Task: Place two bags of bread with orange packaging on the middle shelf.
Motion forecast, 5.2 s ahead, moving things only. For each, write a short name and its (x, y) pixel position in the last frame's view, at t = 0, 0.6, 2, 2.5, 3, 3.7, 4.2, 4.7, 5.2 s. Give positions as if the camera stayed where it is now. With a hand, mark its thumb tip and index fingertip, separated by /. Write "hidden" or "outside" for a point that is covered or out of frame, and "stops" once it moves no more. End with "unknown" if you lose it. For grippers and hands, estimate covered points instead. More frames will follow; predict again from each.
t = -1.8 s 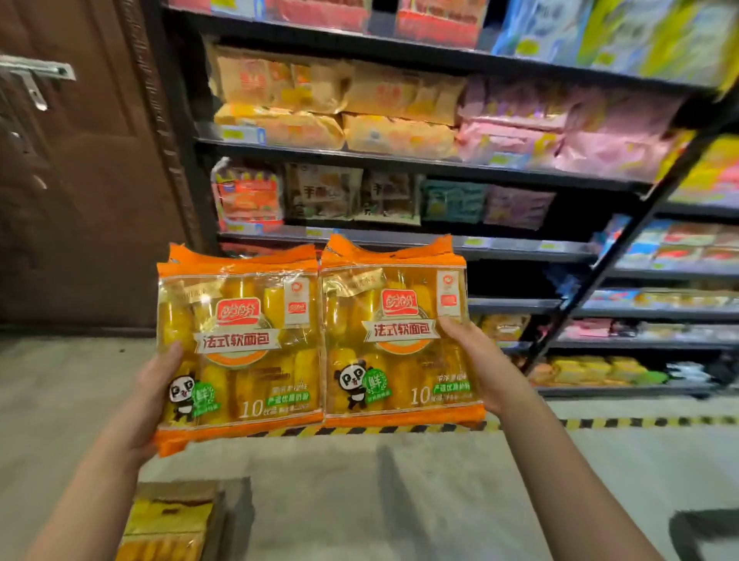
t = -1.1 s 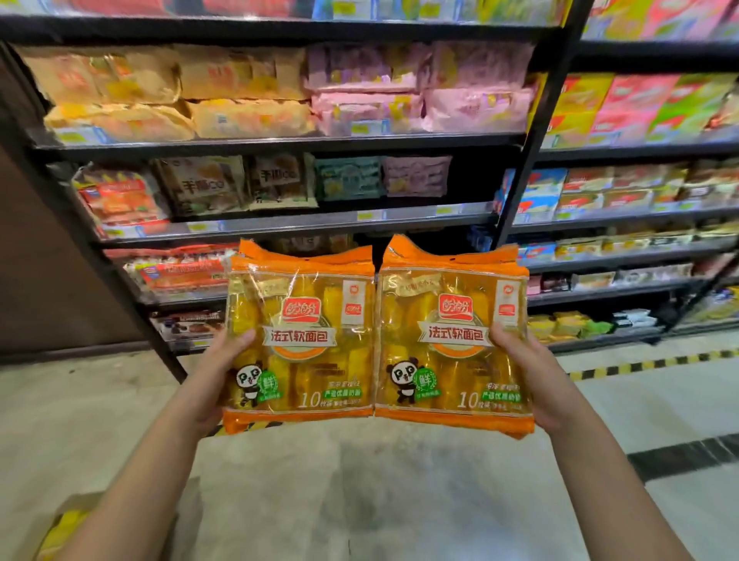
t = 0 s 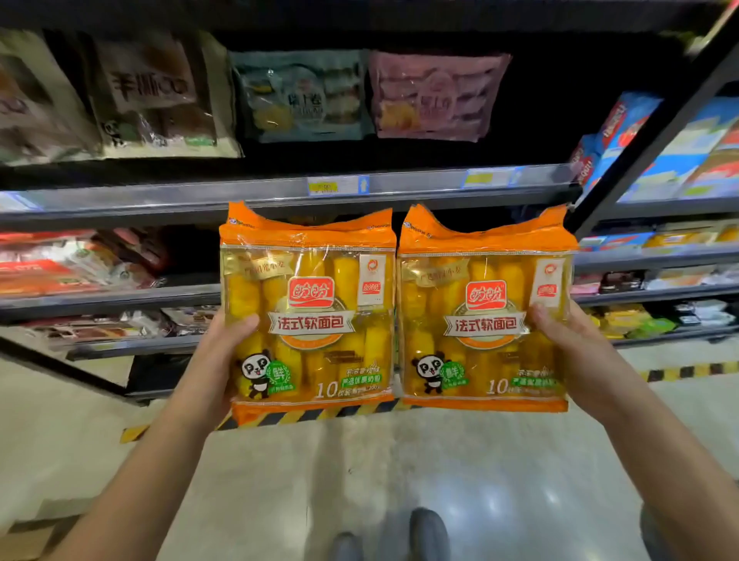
orange-trimmed panda bread bag: (309, 320) (331, 311) hidden (331, 290) (405, 274) (473, 231) (465, 217) (449, 203) (449, 196)
orange-trimmed panda bread bag: (485, 318) (439, 268) (392, 182) (384, 179) (391, 206) stops
left hand: (267, 311)/(266, 292) (297, 314)/(303, 297) unknown
right hand: (532, 303)/(519, 285) (459, 259)/(447, 254) (386, 207)/(409, 184) (386, 204)/(404, 189) (451, 257)/(438, 264) (491, 243)/(493, 234) (486, 222)/(495, 209) (468, 198)/(487, 185) (467, 198)/(485, 176)

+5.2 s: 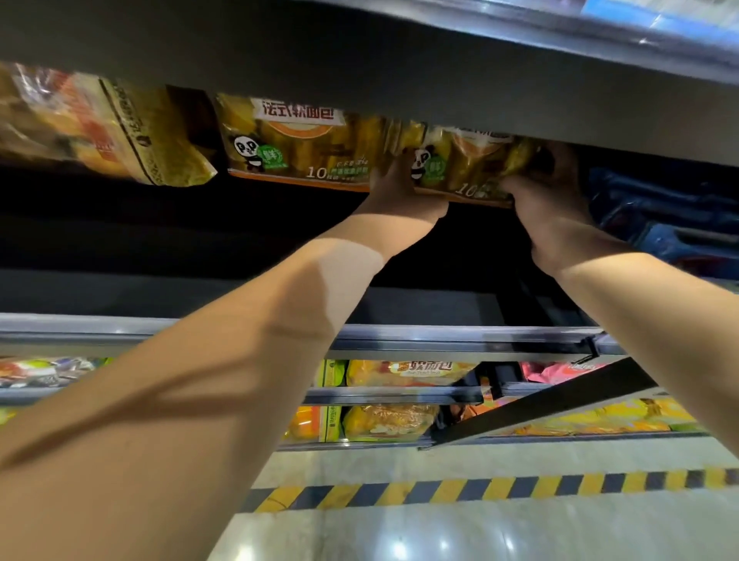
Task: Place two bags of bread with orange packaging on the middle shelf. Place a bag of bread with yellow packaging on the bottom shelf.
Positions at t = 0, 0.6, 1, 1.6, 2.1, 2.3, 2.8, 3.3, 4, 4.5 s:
orange-trimmed panda bread bag: (464, 164) (452, 179) hidden hidden hidden hidden hidden hidden hidden hidden
left hand: (446, 209)/(428, 157) (381, 235)/(366, 209) outside/(92, 242) unknown
right hand: (500, 175)/(542, 136) (462, 231)/(486, 202) (464, 448)/(478, 208) unknown

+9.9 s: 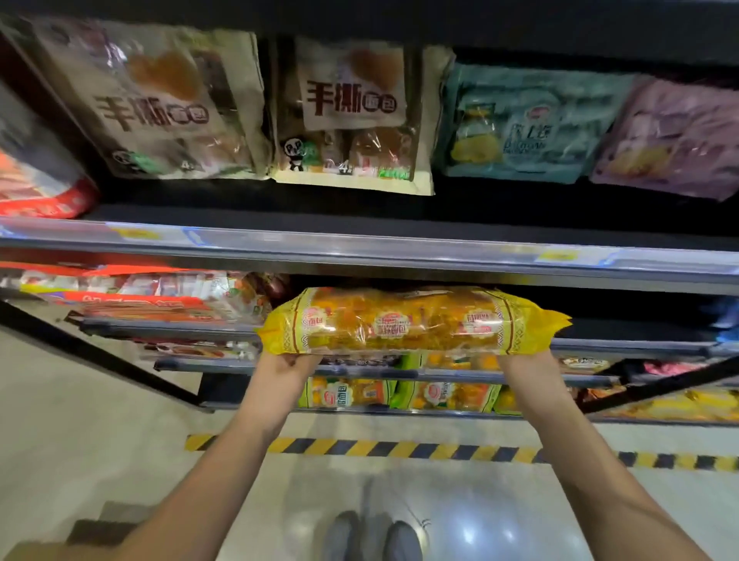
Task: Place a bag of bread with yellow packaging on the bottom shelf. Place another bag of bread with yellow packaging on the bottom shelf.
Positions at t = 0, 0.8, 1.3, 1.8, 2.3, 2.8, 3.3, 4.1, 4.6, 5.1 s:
yellow soft bread bag: (406, 323) (384, 301) (376, 298) (367, 293) (367, 289) (367, 289) (367, 289) hidden hidden hidden
right hand: (501, 358)/(507, 360) (449, 281)/(456, 285) (455, 297)/(467, 289) (448, 295)/(447, 284) (447, 314)/(455, 297) (388, 331)/(385, 279) outside/(8, 468) unknown

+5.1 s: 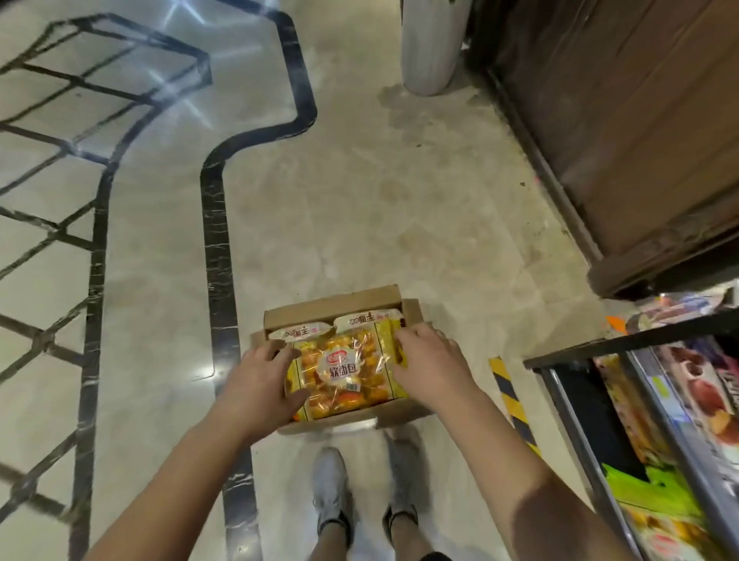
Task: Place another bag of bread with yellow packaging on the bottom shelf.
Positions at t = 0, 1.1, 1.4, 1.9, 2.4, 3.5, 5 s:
yellow soft bread bag: (344, 370) (343, 365) (343, 367) (338, 357) (316, 279) hidden hidden
left hand: (312, 387)/(300, 345) (316, 384)/(295, 371) (317, 377)/(308, 376) (312, 372)/(305, 361) (255, 285)/(256, 277) unknown
right hand: (391, 359)/(394, 331) (381, 366)/(394, 351) (373, 357)/(388, 350) (370, 344)/(384, 339) (373, 268)/(396, 256) unknown

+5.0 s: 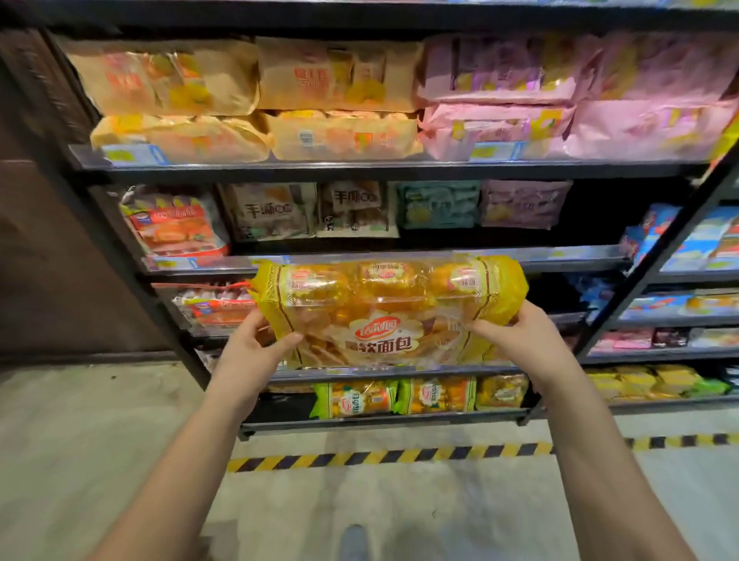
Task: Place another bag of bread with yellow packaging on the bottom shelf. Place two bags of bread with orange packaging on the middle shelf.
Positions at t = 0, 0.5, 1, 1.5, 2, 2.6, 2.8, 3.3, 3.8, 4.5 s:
yellow soft bread bag: (385, 315) (379, 299) (386, 302) (382, 297) (380, 301) (379, 301) (380, 301) (380, 301) (380, 301) hidden
left hand: (303, 329)/(294, 311) (329, 321)/(322, 306) (344, 313)/(339, 301) (336, 292)/(336, 303) (336, 312)/(333, 304) (338, 317)/(336, 303) (337, 311)/(333, 297) (314, 276)/(301, 253) (230, 348)/(183, 327) outside
right hand: (465, 319)/(468, 306) (432, 306)/(434, 295) (435, 312)/(431, 304) (436, 286)/(437, 289) (421, 311)/(422, 302) (416, 312)/(419, 304) (413, 311)/(421, 308) (349, 260)/(349, 241) (262, 291)/(243, 263) outside

